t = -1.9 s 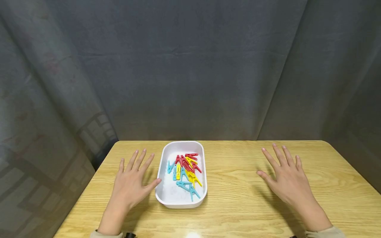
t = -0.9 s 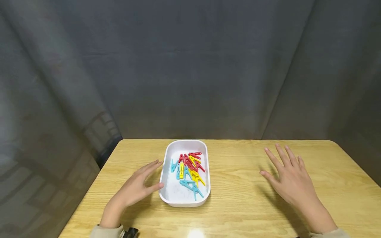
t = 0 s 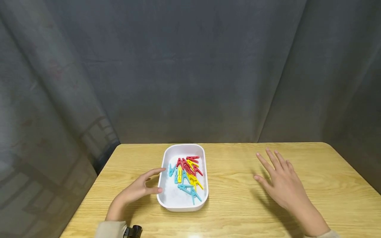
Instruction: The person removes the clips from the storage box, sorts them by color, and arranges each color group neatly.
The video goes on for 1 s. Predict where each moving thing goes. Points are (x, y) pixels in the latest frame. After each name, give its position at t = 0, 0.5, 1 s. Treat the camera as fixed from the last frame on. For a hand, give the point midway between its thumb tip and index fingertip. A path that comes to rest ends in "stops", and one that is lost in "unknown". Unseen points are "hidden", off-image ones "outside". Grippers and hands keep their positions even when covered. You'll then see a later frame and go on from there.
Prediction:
right hand: (259, 166) (245, 169) (222, 172)

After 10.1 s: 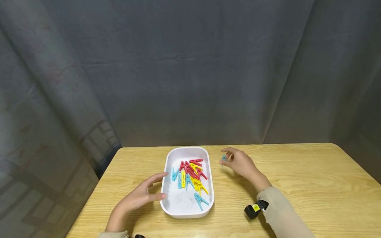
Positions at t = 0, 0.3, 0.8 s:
right hand: (223, 158) (218, 161) (205, 177)

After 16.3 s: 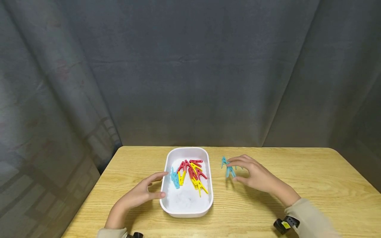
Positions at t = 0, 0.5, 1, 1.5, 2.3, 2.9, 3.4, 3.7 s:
light blue clothespin: (230, 171) (241, 167) (248, 165) (248, 163) stops
right hand: (233, 174) (244, 170) (252, 168) (251, 165) (250, 165) (251, 163) (245, 164) (236, 166)

